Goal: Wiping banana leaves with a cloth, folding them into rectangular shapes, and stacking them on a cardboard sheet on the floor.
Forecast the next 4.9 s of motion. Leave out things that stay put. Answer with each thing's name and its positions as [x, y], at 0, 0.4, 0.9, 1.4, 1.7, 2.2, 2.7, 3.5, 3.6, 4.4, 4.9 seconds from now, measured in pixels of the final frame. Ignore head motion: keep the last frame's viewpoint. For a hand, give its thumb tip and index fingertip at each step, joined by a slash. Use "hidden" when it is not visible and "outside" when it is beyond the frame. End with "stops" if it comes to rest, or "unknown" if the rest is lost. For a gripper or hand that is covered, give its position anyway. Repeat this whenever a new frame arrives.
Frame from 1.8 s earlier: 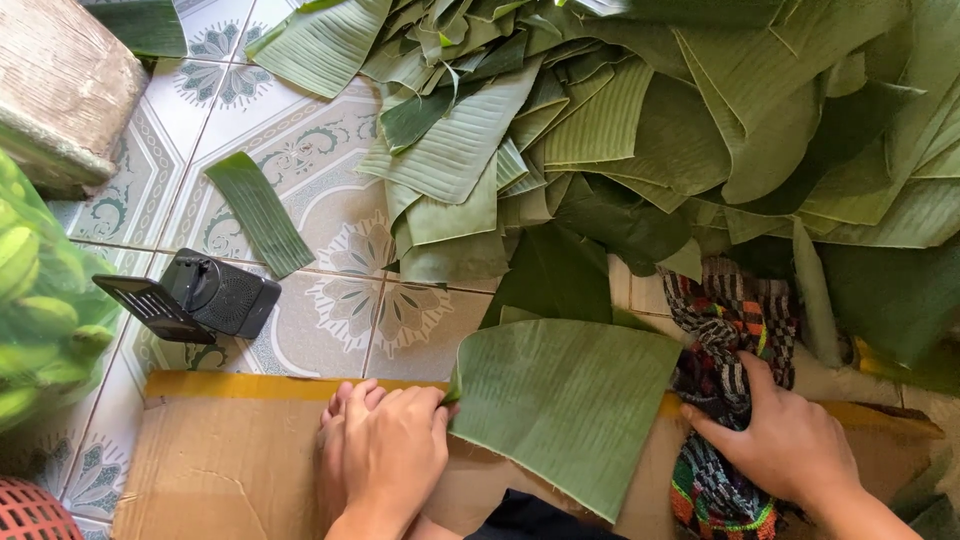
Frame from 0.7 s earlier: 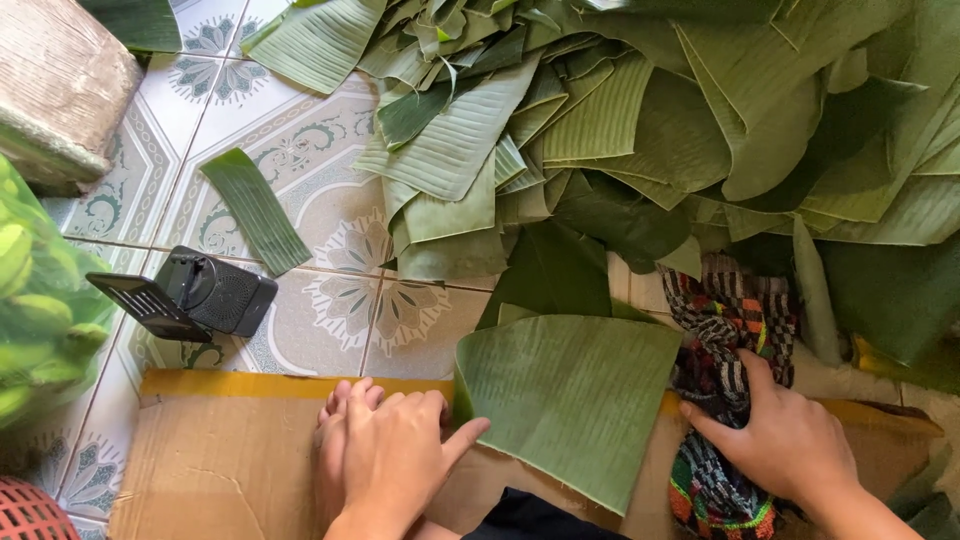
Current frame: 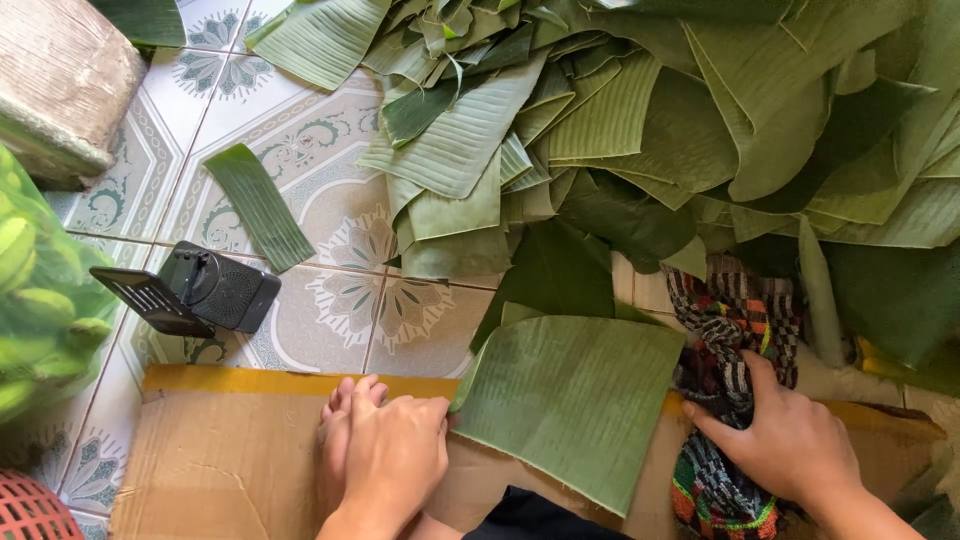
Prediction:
left hand: [436, 421]/[430, 429] [463, 417]/[436, 436] [465, 433]/[439, 440] [457, 399]/[436, 407] [456, 402]/[445, 402] [470, 411]/[440, 423] [448, 410]/[444, 391] [459, 404]/[439, 421] [457, 407]/[443, 411] [441, 414]/[443, 401] [449, 412]/[442, 393]

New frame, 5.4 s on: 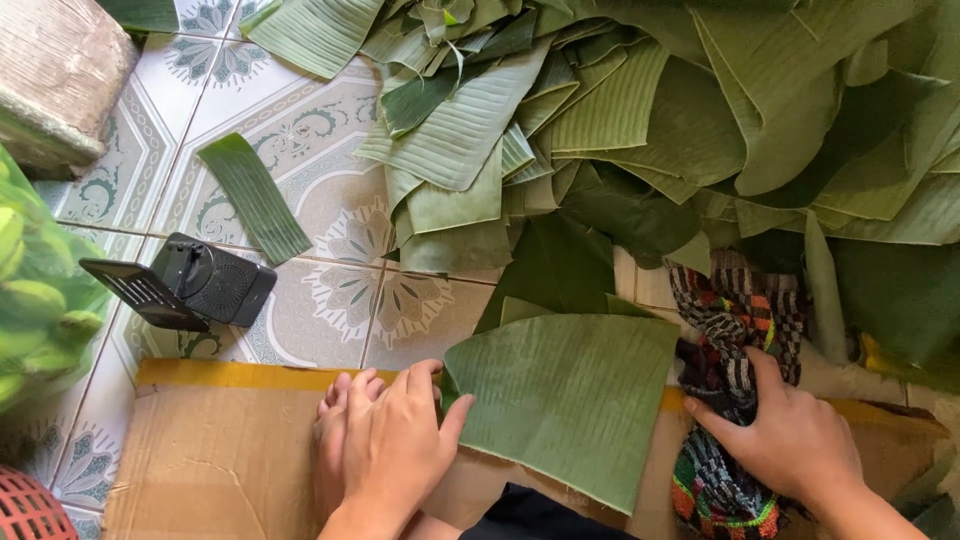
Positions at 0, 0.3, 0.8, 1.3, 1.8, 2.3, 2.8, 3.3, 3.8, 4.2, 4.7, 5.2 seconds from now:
left hand: [460, 401]/[430, 370] [448, 405]/[442, 373] [459, 393]/[444, 406] [453, 379]/[433, 407] [451, 392]/[438, 359] [459, 394]/[439, 390] [450, 387]/[444, 376] [454, 394]/[444, 390] [461, 404]/[455, 375] [450, 406]/[452, 377] [456, 421]/[440, 427] [465, 415]/[439, 433]

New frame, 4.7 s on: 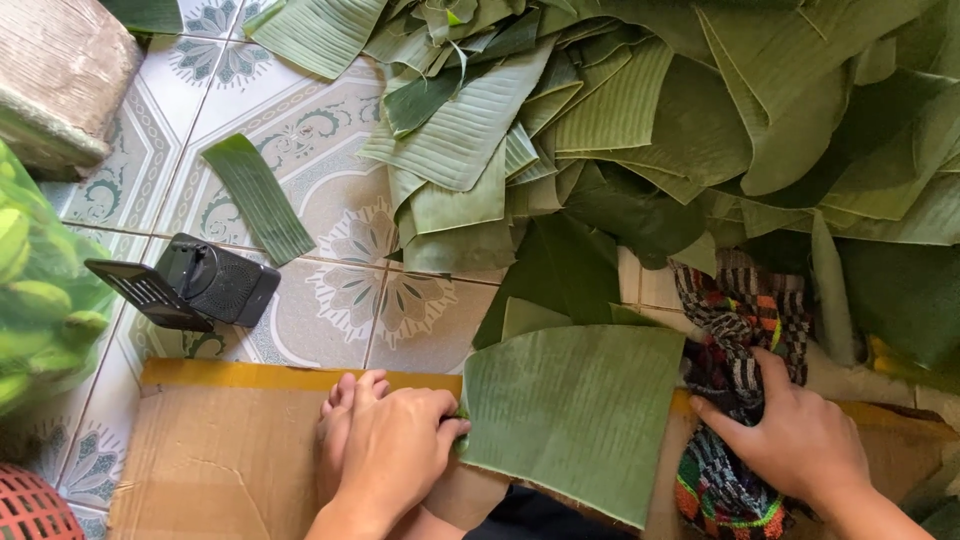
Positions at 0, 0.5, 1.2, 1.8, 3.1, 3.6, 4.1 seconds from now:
left hand: [459, 422]/[443, 427] [468, 416]/[442, 434] [455, 402]/[446, 408] [466, 405]/[442, 423] [455, 404]/[441, 417] [447, 389]/[436, 415] [454, 403]/[442, 412]

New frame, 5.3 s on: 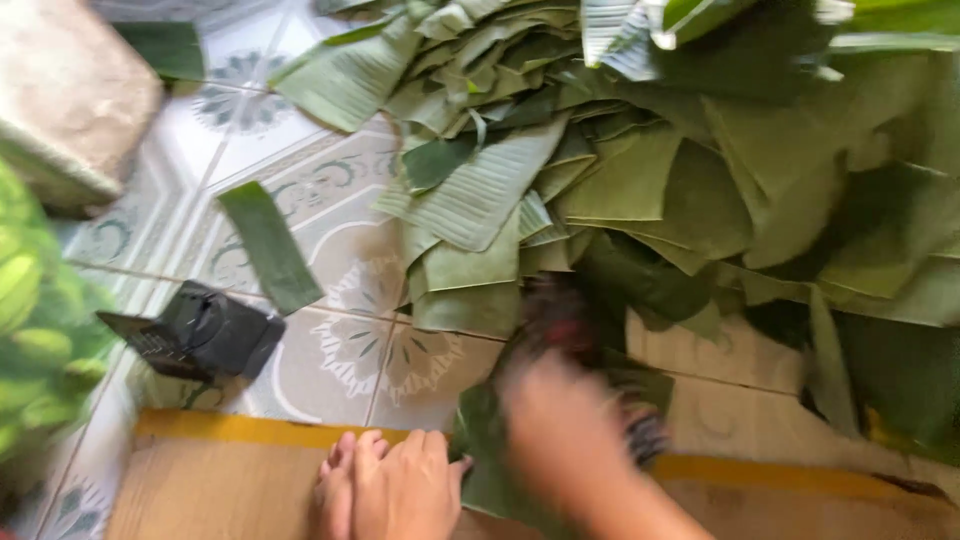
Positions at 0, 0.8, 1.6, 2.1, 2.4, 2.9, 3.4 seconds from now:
multicolored knitted cloth: [578, 368] [776, 435] [771, 433] [771, 428] [770, 430] [780, 416] [631, 375]
squarish banana leaf piece: [518, 450] [512, 428] [521, 443] [570, 443] [569, 455] [580, 439] [560, 449]
left hand: [457, 467]/[434, 462] [439, 456]/[431, 427] [440, 463]/[447, 427] [493, 506]/[514, 467] [480, 500]/[502, 473] [434, 474]/[432, 444] [379, 467]/[379, 451]
right hand: [545, 416]/[542, 399] [727, 448]/[756, 415] [726, 443]/[749, 405] [727, 442]/[750, 405] [726, 440]/[749, 403] [754, 492]/[765, 419] [583, 399]/[600, 384]

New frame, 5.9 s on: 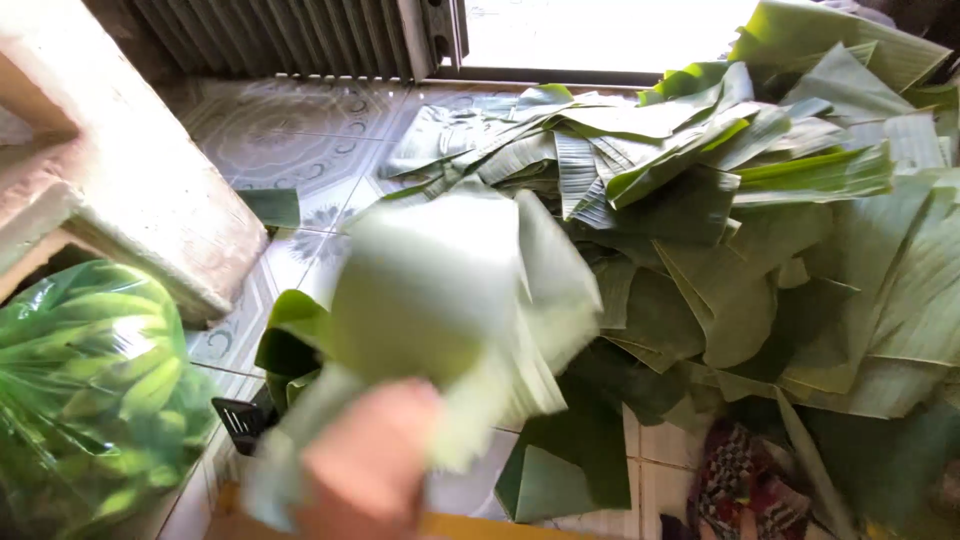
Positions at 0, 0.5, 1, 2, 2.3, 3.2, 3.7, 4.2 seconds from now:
bunch of banana leaf pieces: [435, 330] [393, 422] stops
long tapered banana leaf piece: hidden [557, 491] [576, 513] [543, 505] [543, 501] [553, 495] [560, 492] [561, 492]
left hand: [415, 452]/[425, 433] outside/[490, 520] [368, 522]/[373, 529] outside/[470, 535] outside/[423, 529] outside/[472, 508] outside/[443, 488] outside/[453, 497]

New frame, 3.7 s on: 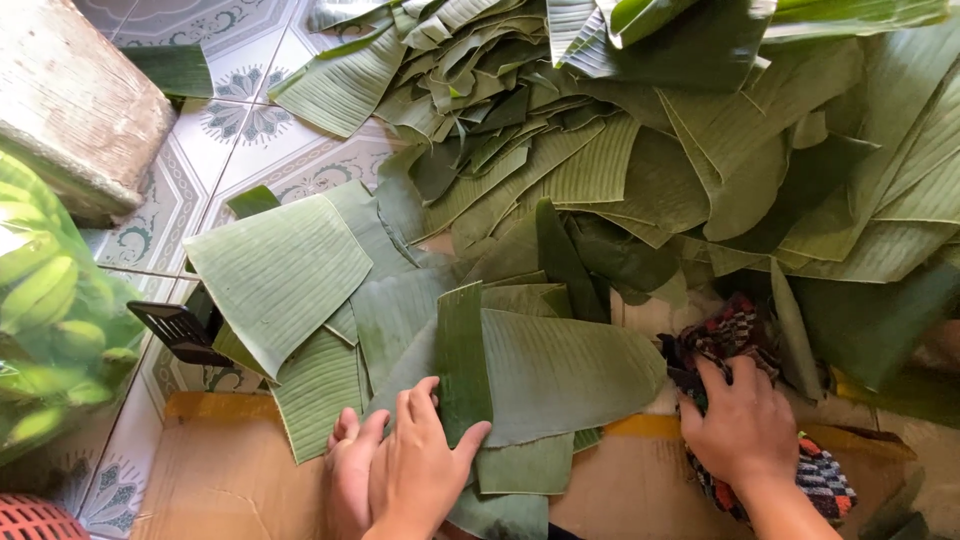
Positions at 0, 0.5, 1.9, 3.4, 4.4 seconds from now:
left hand: [480, 429]/[426, 383] [472, 429]/[438, 391] [431, 399]/[417, 417] stops

